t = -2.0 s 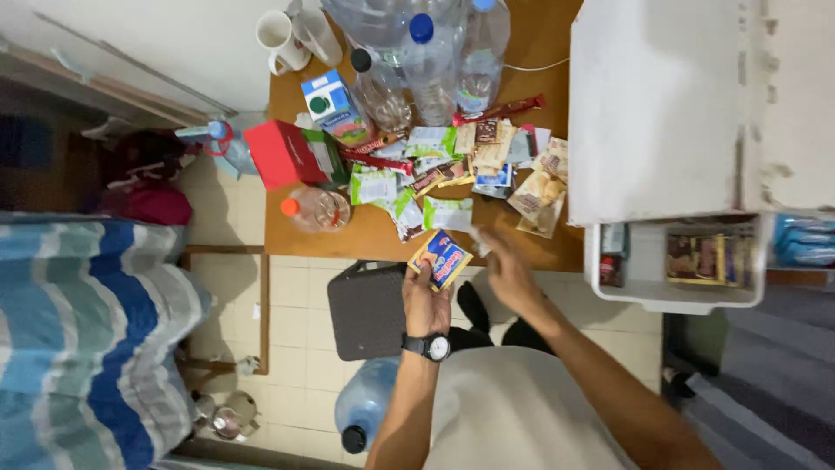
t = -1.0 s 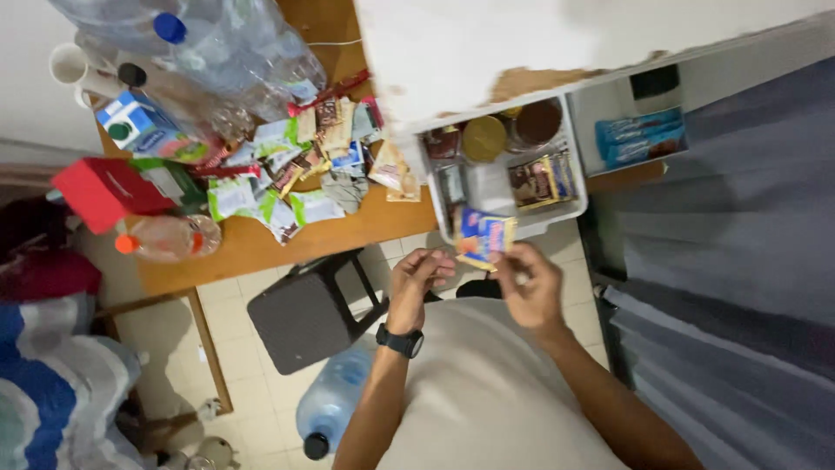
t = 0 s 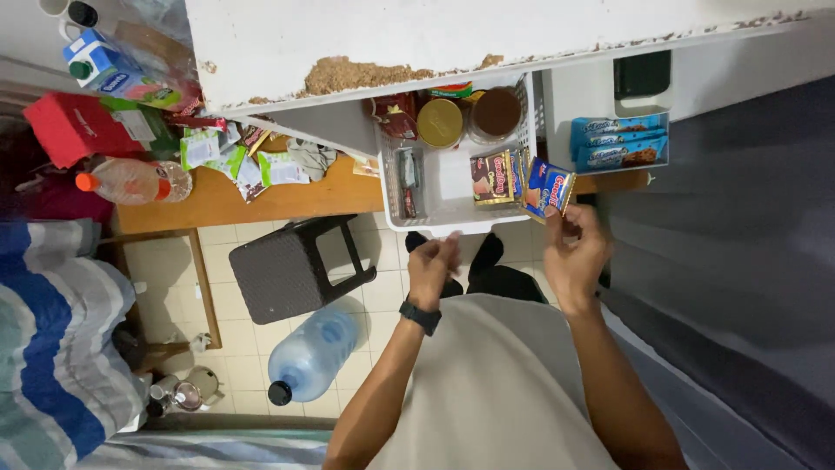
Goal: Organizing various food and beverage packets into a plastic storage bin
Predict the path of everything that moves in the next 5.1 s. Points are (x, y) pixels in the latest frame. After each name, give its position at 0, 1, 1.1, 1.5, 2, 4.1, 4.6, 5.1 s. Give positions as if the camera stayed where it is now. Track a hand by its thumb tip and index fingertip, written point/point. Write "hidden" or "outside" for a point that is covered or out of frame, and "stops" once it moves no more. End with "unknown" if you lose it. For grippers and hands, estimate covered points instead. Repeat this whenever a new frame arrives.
blue coffee sachet with gold edges: (548, 189) (544, 174) (542, 175) (537, 172) (510, 176) hidden hidden hidden
row of gold-edged coffee sachets: (496, 178) (502, 176) (501, 176) (505, 174) (490, 174) (479, 184) stops
left hand: (456, 233)/(458, 254) (504, 203)/(483, 157) (505, 204)/(484, 156) (517, 200)/(485, 160) (499, 192)/(479, 173) unknown
right hand: (552, 210)/(558, 214) (549, 194)/(553, 196) (546, 195)/(552, 197) (543, 192)/(550, 195) (519, 190)/(527, 192) (249, 146)/(253, 143) (258, 136)/(264, 130) (262, 136)/(269, 132)

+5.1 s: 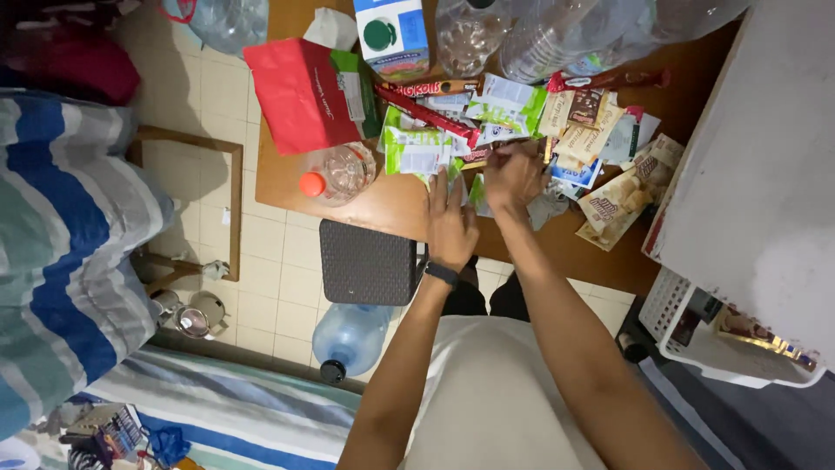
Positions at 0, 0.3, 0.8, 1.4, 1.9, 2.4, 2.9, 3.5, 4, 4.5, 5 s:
crumpled grey-white wipe: (548, 206) (548, 206) (548, 206) (538, 195) (490, 269) (570, 276) (587, 363) (594, 386) (573, 363) (610, 356) (566, 427)
brown Good Day coffee sachet: (480, 157) (486, 156) (500, 178) (457, 229) (520, 281) (568, 371) (595, 426) outside (579, 466) (581, 428) (579, 458)
left hand: (468, 208)/(460, 176) (461, 211)/(458, 175) (461, 203)/(452, 176) (452, 214)/(454, 224) (494, 253)/(517, 255) (524, 315)/(553, 307) (573, 368)/(616, 352) (610, 425)/(613, 395) (545, 402)/(568, 374) (541, 382)/(560, 360) (554, 405)/(601, 376)
right hand: (487, 155)/(497, 153) (483, 161)/(497, 157) (498, 186)/(508, 187) (529, 217)/(537, 210) (498, 301)/(497, 296) (596, 309)/(585, 297) (602, 413)/(599, 397) (623, 436)/(610, 423) (599, 422)/(594, 401) (594, 415)/(601, 356) outside/(558, 460)

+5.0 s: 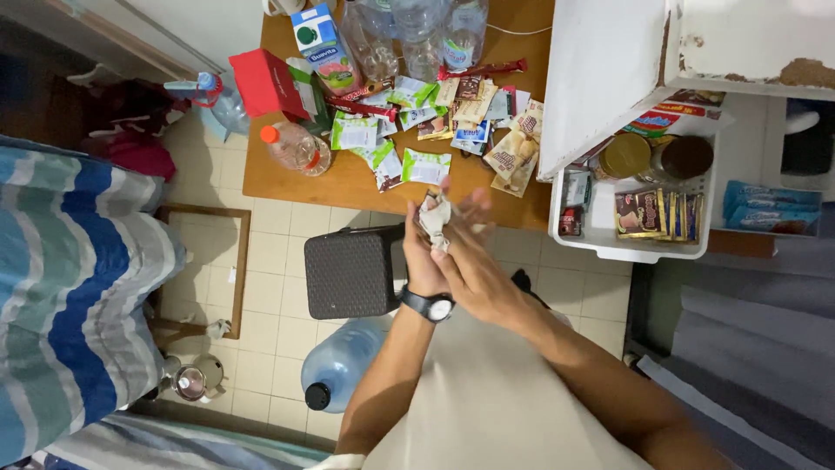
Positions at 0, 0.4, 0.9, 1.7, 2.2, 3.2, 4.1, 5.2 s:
crumpled grey-white wipe: (436, 219) (447, 209) (496, 224) (463, 180) (519, 172) (481, 175) (431, 211) (469, 209)
brown Good Day coffee sachet: (429, 209) (445, 211) (464, 214) (455, 215) (465, 195) (444, 214) hidden (438, 210)
left hand: (420, 196)/(456, 179) (435, 207)/(470, 198) (450, 200)/(453, 193) (437, 200)/(441, 198) (436, 182)/(448, 178) (424, 205)/(427, 201) (421, 195)/(450, 180) (417, 211)/(425, 216)
right hand: (432, 247)/(418, 218) (466, 219)/(458, 193) (465, 222)/(476, 236) (482, 196)/(464, 165) (530, 173)/(528, 152) (487, 192)/(476, 176) (414, 231)/(409, 215) (434, 194)/(451, 191)

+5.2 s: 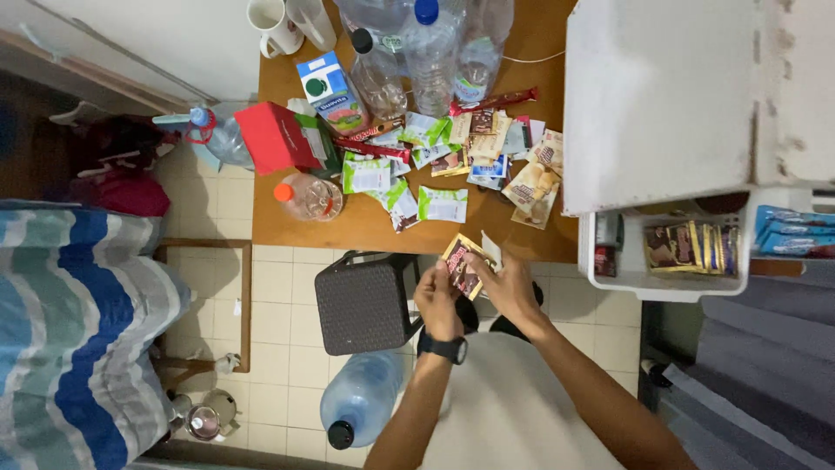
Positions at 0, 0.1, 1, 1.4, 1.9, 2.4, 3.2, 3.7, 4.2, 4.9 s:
crumpled grey-white wipe: (491, 251) (493, 247) (492, 214) stops
brown Good Day coffee sachet: (466, 266) (452, 260) (611, 319) (730, 273) (749, 258) (699, 249) (678, 248) (655, 244) stops
row of gold-edged coffee sachets: (690, 248) (690, 248) (690, 248) (690, 248) (680, 244) (674, 244) (685, 244) (671, 247) stops
left hand: (441, 263)/(450, 267) (427, 258)/(437, 263) (619, 295)/(615, 287) (706, 301)/(699, 284) (677, 267)/(666, 252) (662, 266)/(651, 243) (675, 266)/(658, 260) (531, 258)/(534, 244) (423, 188)/(421, 166) (425, 172)/(426, 182)
right hand: (464, 255)/(479, 247) (478, 242)/(478, 250) (638, 321)/(641, 317) (767, 293)/(776, 290) (784, 282)/(788, 282) (734, 267)/(734, 262) (707, 274)/(703, 266) (565, 277)/(558, 275) (450, 181)/(446, 184) (440, 168)/(444, 177)

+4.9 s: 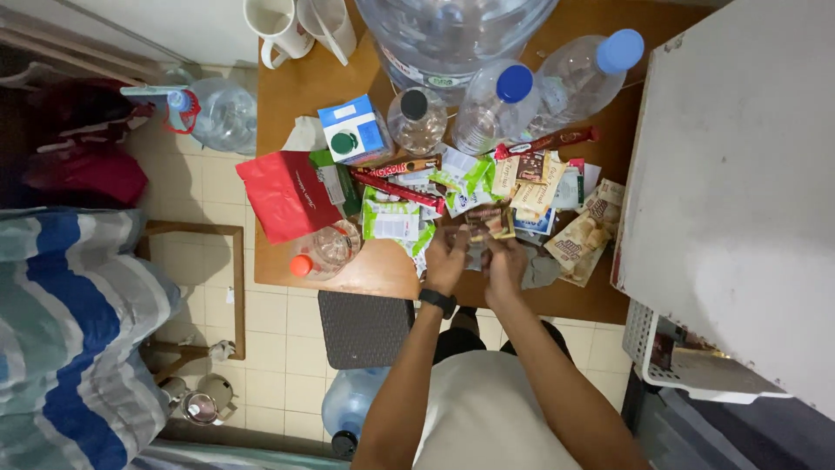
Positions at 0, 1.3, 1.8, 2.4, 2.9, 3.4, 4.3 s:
crumpled grey-white wipe: (539, 269) (527, 331) (591, 426) (592, 446) (604, 439) (539, 468) (544, 448)
brown Good Day coffee sachet: (488, 223) (492, 335) (574, 379) (582, 417) (589, 454) (520, 428) outside
left hand: (464, 227)/(461, 232) (492, 335)/(487, 325) (546, 404)/(550, 368) (570, 435)/(576, 403) outside/(615, 437) (511, 448)/(524, 428) outside
right hand: (485, 231)/(489, 240) (537, 339)/(537, 336) (580, 448)/(581, 442) (594, 468)/(577, 454) (621, 456)/(605, 433) outside/(539, 469) (547, 467)/(545, 452)

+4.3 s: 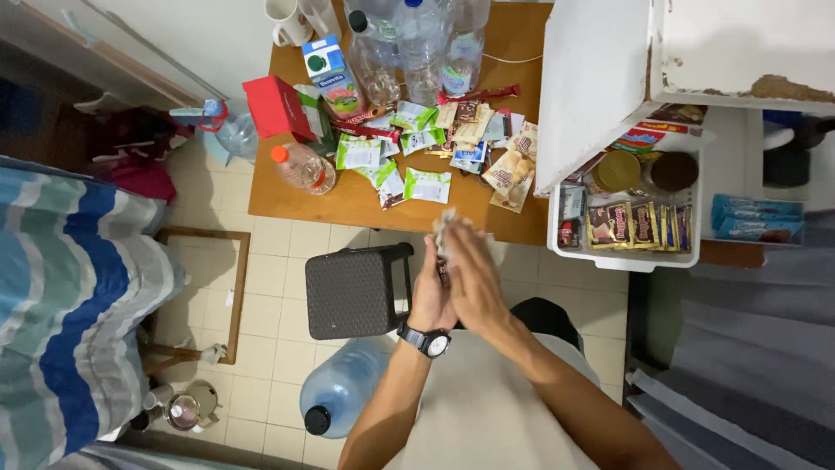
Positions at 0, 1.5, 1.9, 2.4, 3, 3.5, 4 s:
crumpled grey-white wipe: (446, 231) (433, 257) (424, 256) (433, 239) (462, 229) (502, 217) (478, 243)
brown Good Day coffee sachet: (444, 265) (422, 261) (425, 267) (429, 275) (471, 262) (503, 253) (504, 230)
left hand: (430, 225)/(462, 228) (404, 251)/(422, 239) (413, 250)/(418, 237) (403, 238)/(445, 228) (462, 209)/(490, 220) (476, 212)/(520, 206) (472, 225)/(507, 214)
right hand: (455, 262)/(445, 229) (453, 276)/(437, 251) (432, 287)/(419, 255) (445, 266)/(440, 232) (479, 243)/(468, 217) (508, 237)/(507, 204) (489, 271)/(477, 243)

